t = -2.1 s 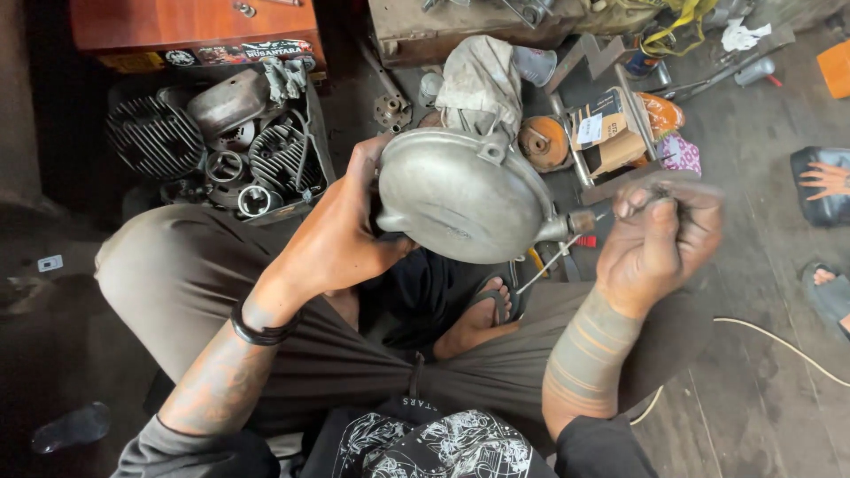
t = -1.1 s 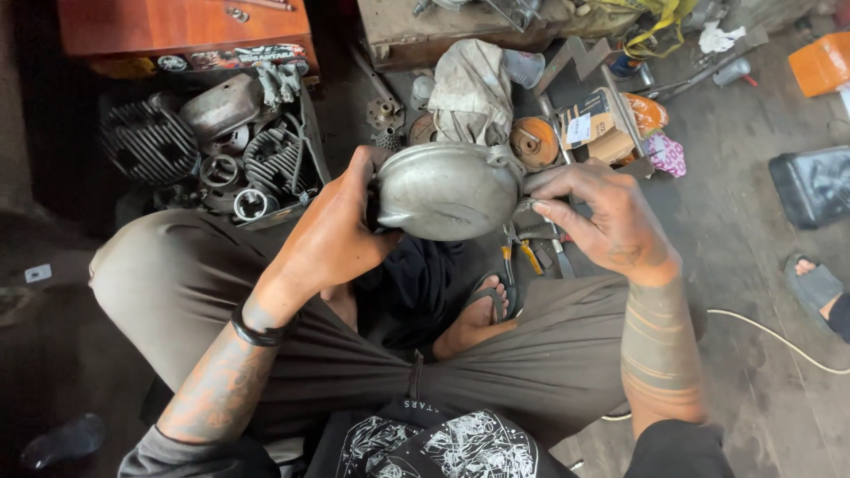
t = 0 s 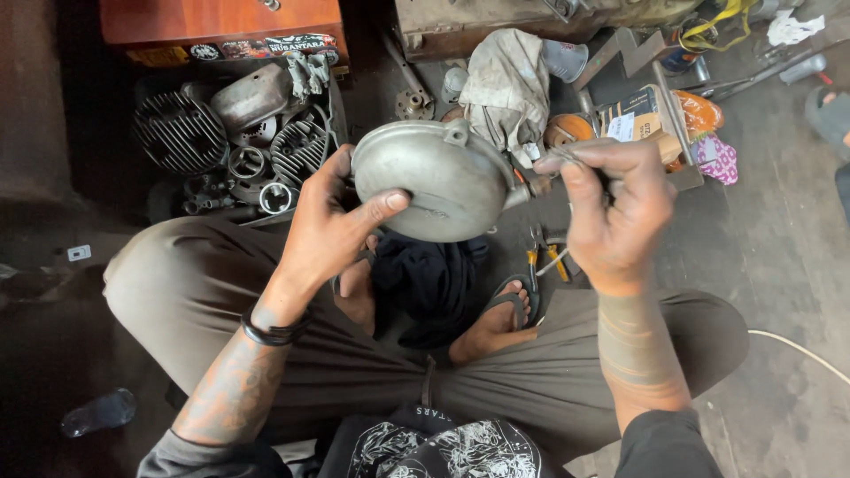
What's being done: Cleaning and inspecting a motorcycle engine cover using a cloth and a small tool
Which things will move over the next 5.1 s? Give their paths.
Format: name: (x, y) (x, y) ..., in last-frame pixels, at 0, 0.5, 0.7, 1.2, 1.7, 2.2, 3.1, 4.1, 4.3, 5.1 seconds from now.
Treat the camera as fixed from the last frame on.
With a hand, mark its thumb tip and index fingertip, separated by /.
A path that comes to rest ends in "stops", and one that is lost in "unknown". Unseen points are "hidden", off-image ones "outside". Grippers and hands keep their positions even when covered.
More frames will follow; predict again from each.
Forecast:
left hand: (411, 203)/(384, 180) (407, 214)/(392, 191) (417, 226)/(388, 201) (448, 250)/(414, 216) (434, 246)/(443, 214) (445, 244)/(429, 227) (446, 240)/(412, 218) (428, 230)/(401, 218) (431, 235)/(404, 221) (434, 242)/(393, 228)
right hand: (574, 158)/(573, 161) (546, 225)/(552, 222) (536, 230)/(546, 230) (539, 198)/(549, 202) (552, 230)/(558, 224) (540, 222)/(544, 218) (519, 200)/(525, 203) (527, 210)/(533, 204) (523, 207)/(528, 208) (521, 210)/(517, 217)

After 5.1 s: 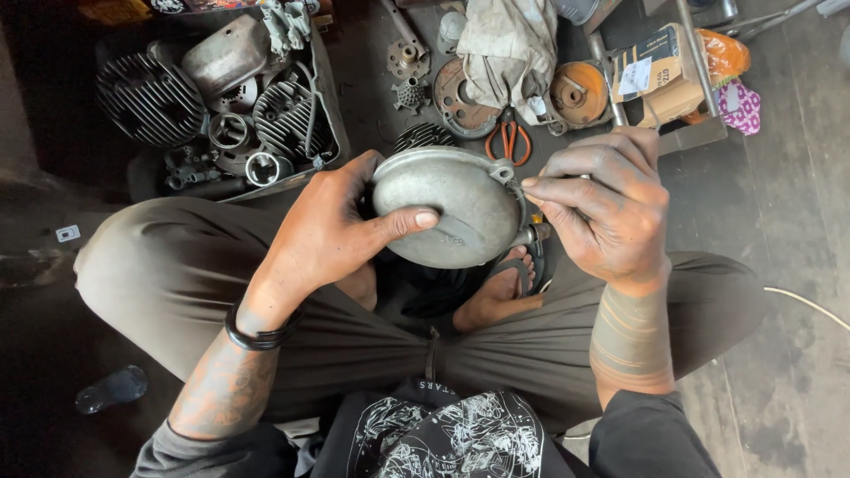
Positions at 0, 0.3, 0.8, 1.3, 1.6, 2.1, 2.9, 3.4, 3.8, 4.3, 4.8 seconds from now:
left hand: (435, 219)/(388, 203) (433, 216)/(395, 198) (434, 218)/(392, 202) (438, 225)/(403, 201) (434, 224)/(400, 204) (435, 226)/(411, 195) (433, 225)/(417, 190) (431, 224)/(409, 195) (433, 224)/(407, 197) (433, 218)/(405, 199) (430, 222)/(414, 193)
right hand: (532, 180)/(527, 188) (539, 177)/(529, 184) (537, 180)/(531, 184) (538, 192)/(538, 198) (540, 196)/(540, 201) (542, 201)/(543, 199) (536, 199)/(539, 206) (533, 196)/(540, 203) (533, 197)/(534, 201) (536, 179)/(542, 185) (543, 190)/(548, 195)

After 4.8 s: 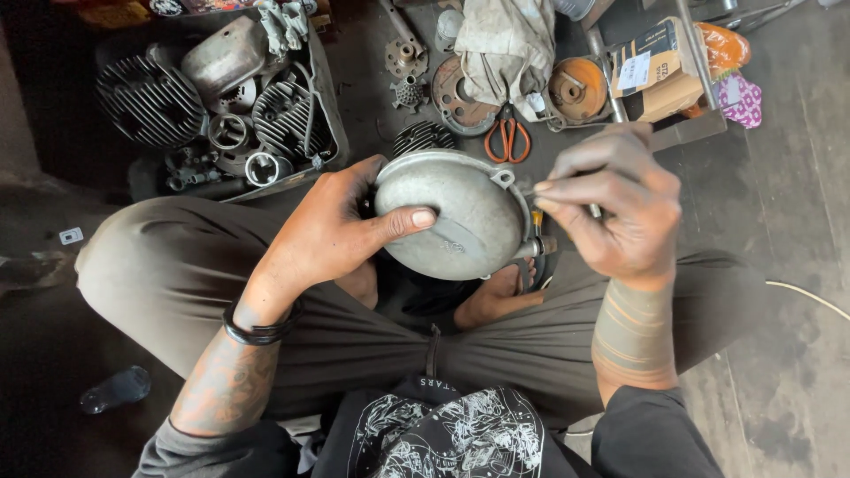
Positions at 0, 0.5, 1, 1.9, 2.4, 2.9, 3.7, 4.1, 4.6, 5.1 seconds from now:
left hand: (429, 217)/(414, 189) (433, 217)/(415, 189) (433, 210)/(397, 198) (432, 190)/(360, 185) (436, 195)/(363, 185) (444, 204)/(364, 186) (444, 208)/(369, 186) (440, 208)/(384, 178) stops
right hand: (541, 183)/(546, 188) (544, 173)/(546, 176) (533, 173)/(540, 174) (510, 149)/(516, 155) (516, 148)/(520, 150) (538, 148)/(545, 148) (495, 163)/(494, 172) (486, 165)/(489, 165) (490, 165)/(498, 167) (496, 160)/(503, 162)

